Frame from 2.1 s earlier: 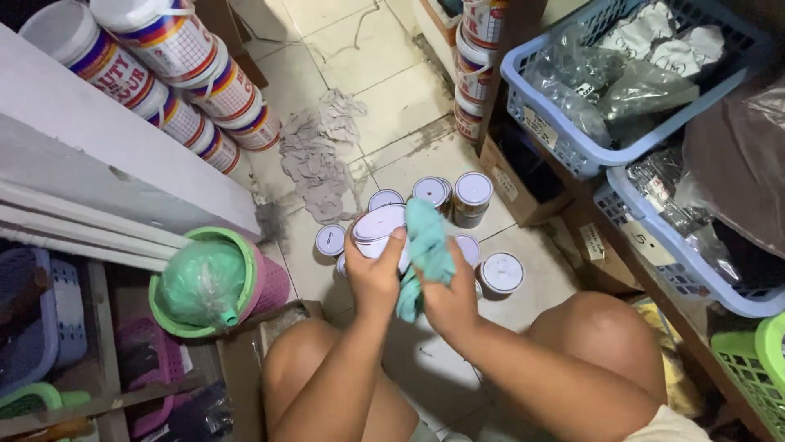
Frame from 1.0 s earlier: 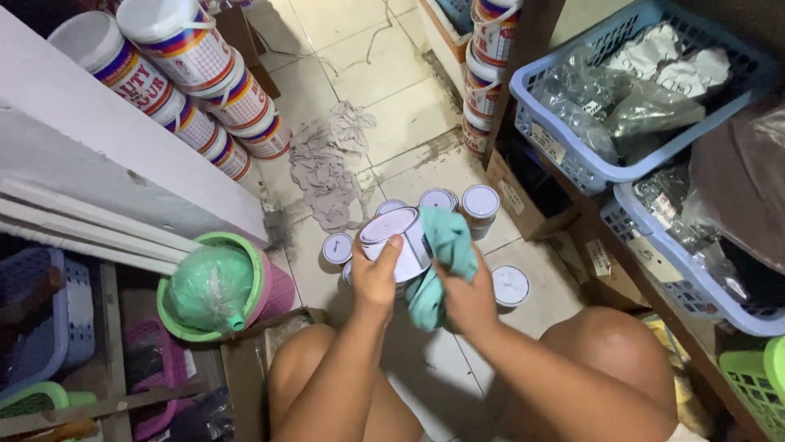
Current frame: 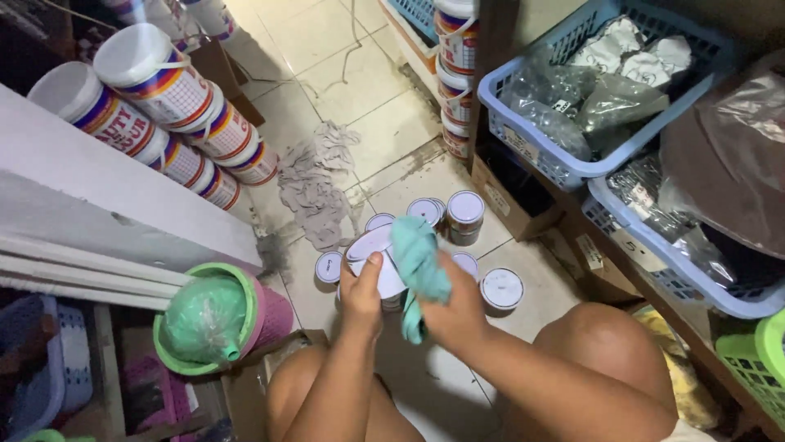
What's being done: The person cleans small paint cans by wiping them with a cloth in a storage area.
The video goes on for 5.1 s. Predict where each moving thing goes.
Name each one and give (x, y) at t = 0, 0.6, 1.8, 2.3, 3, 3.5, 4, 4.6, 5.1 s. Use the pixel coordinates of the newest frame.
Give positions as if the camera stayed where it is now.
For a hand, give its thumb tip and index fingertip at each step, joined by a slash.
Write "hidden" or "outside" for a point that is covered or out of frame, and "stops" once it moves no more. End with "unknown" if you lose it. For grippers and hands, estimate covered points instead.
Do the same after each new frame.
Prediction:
small white ABC paint can: (378, 262) (377, 263) (410, 285) (402, 284) (391, 282) (390, 286) (388, 278) (400, 261) (374, 258)
teal cloth: (420, 268) (414, 267) (438, 219) (446, 228) (421, 216) (433, 232) (451, 227) (451, 220) (428, 264)
left hand: (380, 254)/(363, 241) (390, 261)/(390, 240) (377, 275)/(412, 247) (359, 266)/(401, 251) (368, 269)/(389, 240) (343, 257)/(384, 249) (361, 268)/(381, 236) (409, 260)/(377, 232) (381, 259)/(350, 239)
right hand: (415, 290)/(413, 257) (401, 298)/(395, 259) (449, 221)/(443, 218) (442, 264)/(429, 256) (427, 249)/(432, 220) (448, 215)/(443, 213) (431, 239)/(445, 222) (440, 250)/(432, 233) (402, 281)/(399, 279)

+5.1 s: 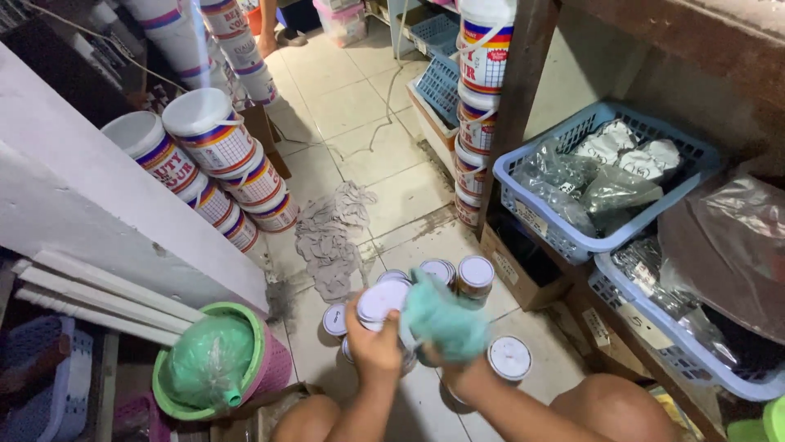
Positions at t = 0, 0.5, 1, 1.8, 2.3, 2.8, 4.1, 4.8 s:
small white ABC paint can: (388, 312) (383, 311) (396, 321) (404, 318) (380, 304) (416, 323) (381, 303) (400, 318)
teal cloth: (443, 319) (417, 347) (442, 316) (457, 300) (421, 329) (452, 294) (423, 327) (457, 306)
left hand: (395, 314)/(366, 292) (385, 310)/(364, 296) (403, 319)/(385, 303) (401, 309)/(383, 293) (378, 296)/(364, 292) (410, 308)/(398, 298) (382, 298)/(371, 289) (389, 304)/(382, 292)
right hand: (418, 334)/(416, 332) (427, 337)/(434, 314) (442, 328)/(442, 312) (434, 333)/(435, 319) (430, 338)/(431, 324) (443, 307)/(443, 297) (437, 327)/(434, 321) (437, 329)/(445, 323)

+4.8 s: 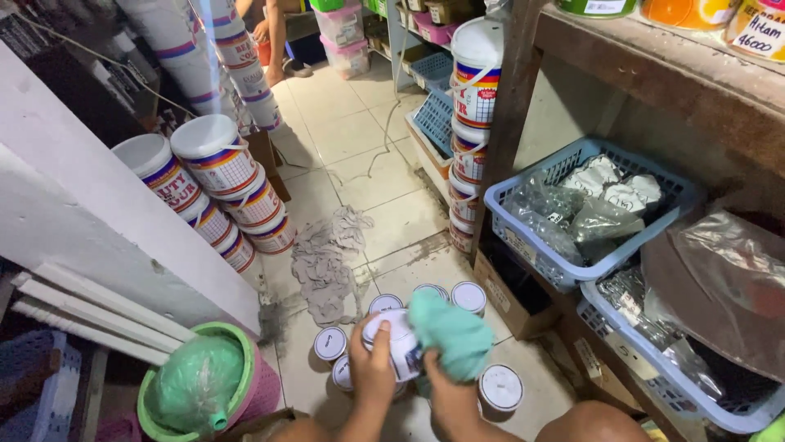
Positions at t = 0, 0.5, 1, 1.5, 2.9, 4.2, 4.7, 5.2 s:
small white ABC paint can: (395, 344) (385, 337) (410, 355) (402, 341) hidden (399, 345) (401, 352) (400, 352)
teal cloth: (451, 334) (428, 345) (443, 323) (437, 321) (411, 351) (439, 318) (432, 313) (395, 358)
left hand: (384, 330)/(378, 317) (382, 329)/(378, 318) (390, 336)/(399, 324) (373, 319)/(398, 314) (359, 331)/(395, 324) (355, 321)/(393, 318) (364, 327)/(398, 321) (365, 326)/(398, 321)
right hand: (431, 356)/(439, 350) (429, 350)/(434, 338) (428, 342)/(433, 324) (425, 353)/(429, 329) (404, 366)/(396, 349) (430, 349)/(432, 334) (402, 356)/(398, 335) (384, 393)/(374, 369)

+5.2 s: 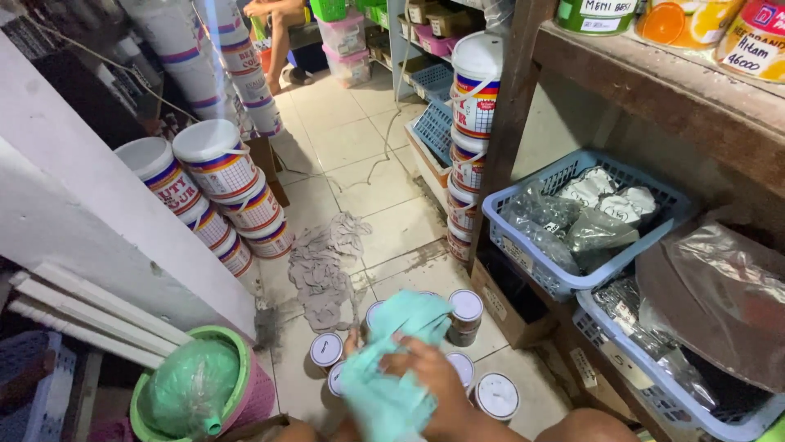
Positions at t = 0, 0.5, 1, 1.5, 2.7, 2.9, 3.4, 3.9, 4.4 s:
teal cloth: (395, 362) (411, 344) (434, 326) (393, 364) (434, 339) (403, 362) (439, 326) (414, 342) (435, 323)
right hand: (383, 397)/(374, 372) (406, 361)/(404, 329) (382, 393)/(375, 372) (385, 380)/(387, 362) (417, 361)/(416, 326) (409, 383)/(410, 346) (412, 358)/(407, 337) (411, 369)/(405, 347) (411, 361)/(406, 333)

